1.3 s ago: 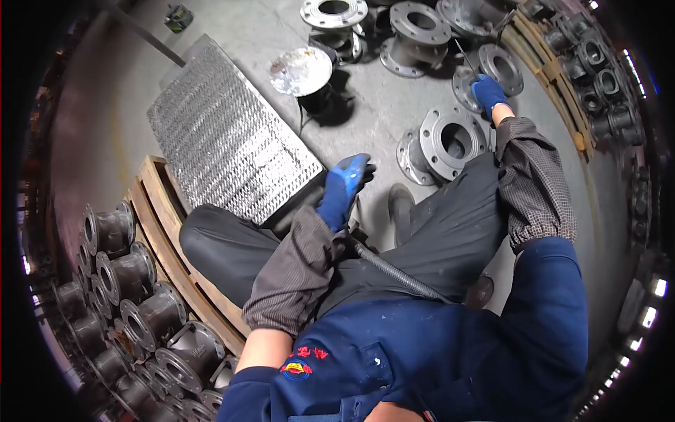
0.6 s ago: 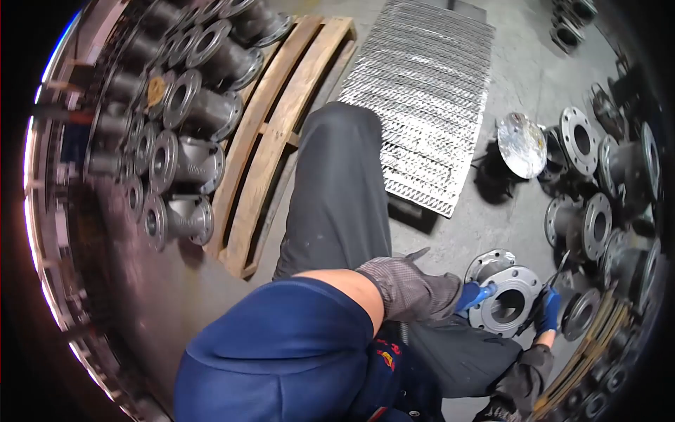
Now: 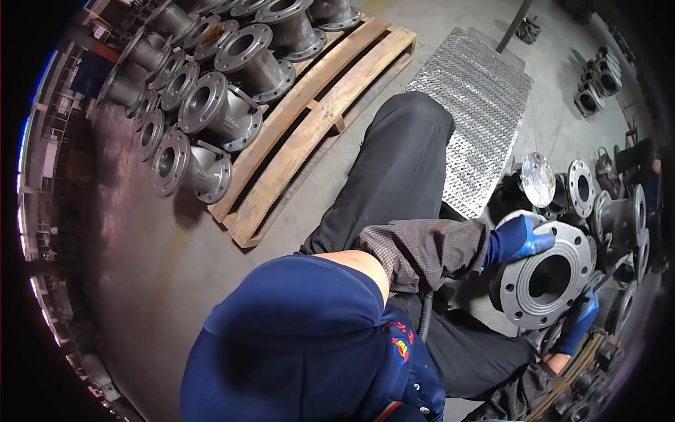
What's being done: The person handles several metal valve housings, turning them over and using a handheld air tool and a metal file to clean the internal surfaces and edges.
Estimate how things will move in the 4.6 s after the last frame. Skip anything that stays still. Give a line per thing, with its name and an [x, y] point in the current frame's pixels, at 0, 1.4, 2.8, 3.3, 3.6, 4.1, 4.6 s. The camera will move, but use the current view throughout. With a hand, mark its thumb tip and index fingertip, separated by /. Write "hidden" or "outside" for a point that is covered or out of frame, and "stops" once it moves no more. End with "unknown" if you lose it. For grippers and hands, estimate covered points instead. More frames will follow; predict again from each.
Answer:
grey flanged valve housing: [541, 274] [455, 129] [467, 135] [465, 135] [467, 134] [468, 133] [474, 143]
thin flat metal file: [596, 287] [523, 122] [542, 97] hidden hidden hidden [547, 114]
left hand: [551, 243]/[549, 229] [435, 105]/[431, 116] [219, 47]/[213, 50] [214, 37]/[201, 42] [214, 52]/[212, 50] [196, 45]/[197, 50] [199, 45]/[200, 51]
right hand: [583, 291]/[578, 289] [521, 143]/[524, 125] [536, 110]/[529, 104] [536, 112]/[532, 112] [533, 106]/[529, 106] [533, 110]/[529, 108] [542, 118]/[538, 113]

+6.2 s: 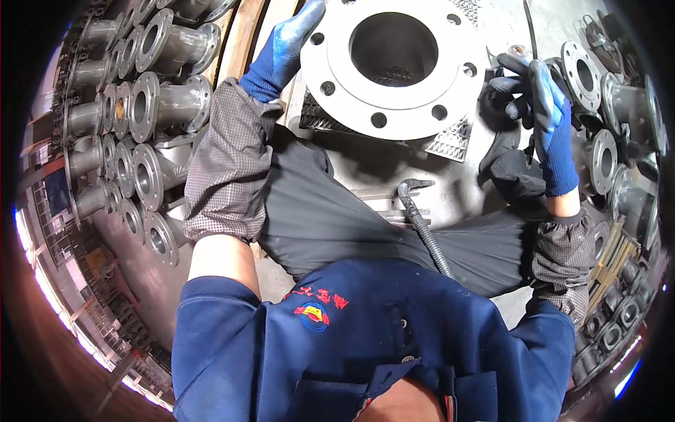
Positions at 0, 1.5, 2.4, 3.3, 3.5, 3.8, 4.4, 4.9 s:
grey flanged valve housing: [392, 65] [392, 85] [390, 52] [351, 58] [352, 55] [345, 58] [357, 90] [394, 68]
thin flat metal file: [532, 47] [500, 26] [537, 30] [452, 50] [453, 46] [443, 38] [450, 99] [477, 43]
left hand: [317, 5]/[342, 9] [301, 48]/[333, 63] [340, 65]/[313, 10] [252, 41]/[274, 31] [252, 38]/[279, 32] [241, 45]/[280, 40] [261, 54]/[287, 47] [357, 66]/[353, 13]
right hand: [542, 68]/[511, 63] [477, 74]/[475, 26] [525, 29]/[504, 16] [448, 52]/[433, 51] [438, 57]/[430, 46] [439, 34]/[428, 31] [438, 61]/[421, 60] [469, 53]/[463, 55]

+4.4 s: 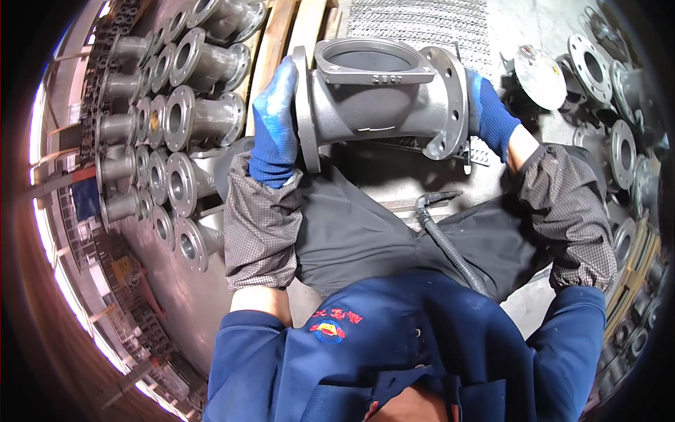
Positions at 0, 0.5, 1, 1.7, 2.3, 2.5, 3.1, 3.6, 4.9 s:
grey flanged valve housing: [378, 100] [411, 80] [413, 54] [375, 65] [414, 50] [416, 41] [402, 26] [376, 27] [382, 61]
thin flat metal file: [465, 105] [487, 51] [496, 69] [471, 95] [502, 72] [494, 77] [496, 100] [508, 95] [479, 84]
left hand: [290, 68]/[313, 63] [374, 75]/[365, 29] [364, 26]/outside [289, 39]/[296, 23] [381, 36]/outside [383, 38]/outside [367, 2]/outside [319, 28]/[308, 7] [323, 30]/outside
right hand: [450, 70]/[435, 70] [481, 61]/[476, 64] [491, 69]/[479, 69] [470, 68]/[457, 69] [503, 50]/[489, 48] [496, 51]/[482, 48] [497, 71]/[482, 65] [504, 81]/[490, 74] [476, 68]/[475, 63]

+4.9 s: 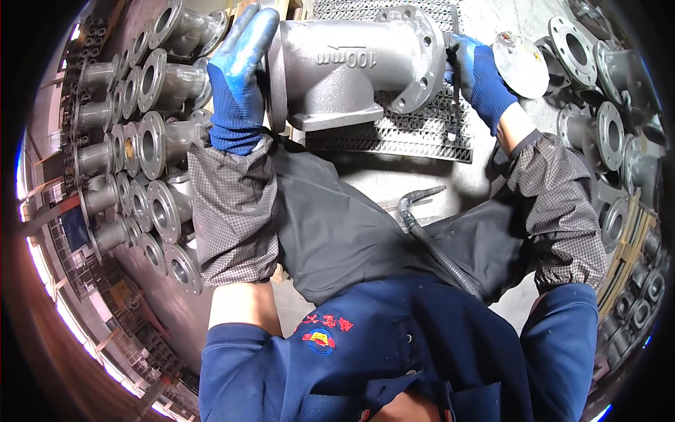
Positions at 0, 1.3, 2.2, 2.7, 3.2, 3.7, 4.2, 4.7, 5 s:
grey flanged valve housing: [348, 69] [375, 59] [378, 105] [359, 94] [363, 90] [411, 85] [414, 87] [362, 106] [359, 110]
thin flat metal file: [456, 79] [468, 41] [481, 28] [456, 19] [479, 10] [517, 73] [520, 73] [464, 77] [459, 77]
left hand: [278, 45]/[281, 10] [415, 99]/[419, 35] [309, 75]/[326, 63] [286, 87]/[288, 54] [337, 50]/[329, 20] [297, 37]/[321, 21] [318, 52]/[348, 54] [290, 96]/[281, 66] [257, 96]/[281, 78]
right hand: [451, 62]/[449, 57] outside/[428, 1] [447, 48]/[442, 34] [427, 42]/[422, 39] [463, 20]/[448, 18] [499, 72]/[486, 59] [502, 76]/[487, 68] [442, 87]/[430, 85] [442, 89]/[425, 90]

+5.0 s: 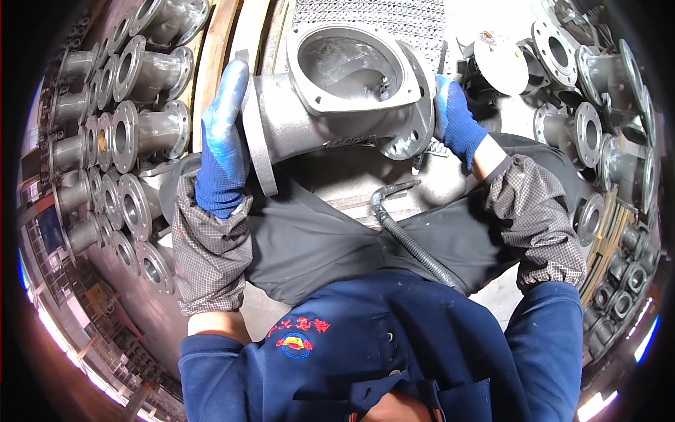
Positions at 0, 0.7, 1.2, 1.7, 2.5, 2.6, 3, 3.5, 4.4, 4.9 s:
grey flanged valve housing: [337, 97] [366, 69] [361, 44] [379, 20] [366, 84] [363, 85] [356, 87] [358, 82] stops
thin flat metal file: [440, 69] [464, 55] [452, 88] [449, 87] [464, 146] [487, 155] [464, 192] [513, 154] [501, 144] [505, 141]
left hand: [235, 77]/[260, 62] [316, 61]/[323, 22] [299, 1]/outside [383, 13]/outside [340, 162]/[316, 77] [341, 168]/[315, 86] [339, 177]/[304, 94] [332, 175]/[291, 95] [329, 173]/[285, 97] [332, 169]/[290, 91]
right hand: [422, 80]/[405, 81] [442, 51]/[429, 54] [445, 72]/[427, 88] [453, 61]/[437, 62] [456, 130]/[441, 130] [473, 140]/[460, 137] [471, 181]/[464, 168] [515, 126]/[520, 110] [503, 117]/[503, 102] [508, 116]/[504, 99]

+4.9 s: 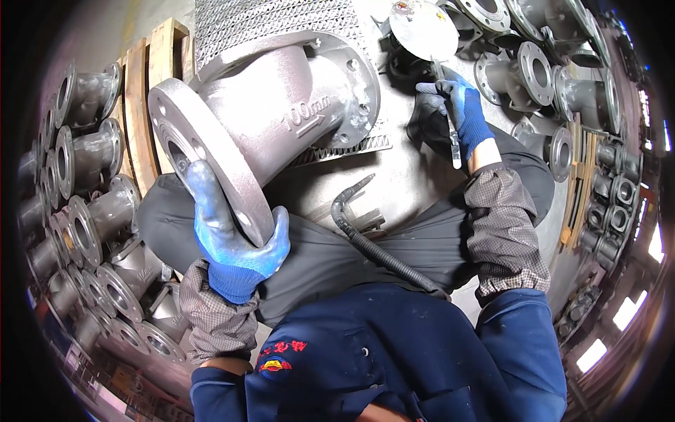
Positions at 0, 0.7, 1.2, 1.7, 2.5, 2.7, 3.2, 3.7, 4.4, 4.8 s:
grey flanged valve housing: [264, 118] [260, 130] [256, 134] [258, 131] [259, 130] [257, 133] [257, 128] [262, 87] [234, 80] [252, 121]
thin flat metal file: [447, 111] [369, 114] [358, 112] [372, 143] [357, 106] [385, 164] [403, 134] [363, 143] [350, 127] [387, 134]
left hand: [271, 215]/[195, 164] [278, 207]/[203, 150] [283, 211]/[205, 150] [282, 210]/[207, 149] [282, 207]/[207, 149] [280, 208]/[201, 152] [274, 206]/[199, 152] [239, 132]/[165, 84] [205, 134]/[139, 79] [266, 186]/[184, 118]
right hand: [443, 85]/[434, 67] [387, 147]/[385, 124] [372, 139]/[369, 117] [371, 140]/[365, 116] [366, 143]/[364, 118] [375, 139]/[365, 116] [407, 114]/[398, 87] [360, 105]/[353, 87] [345, 72]/[341, 61] [378, 88]/[373, 68]

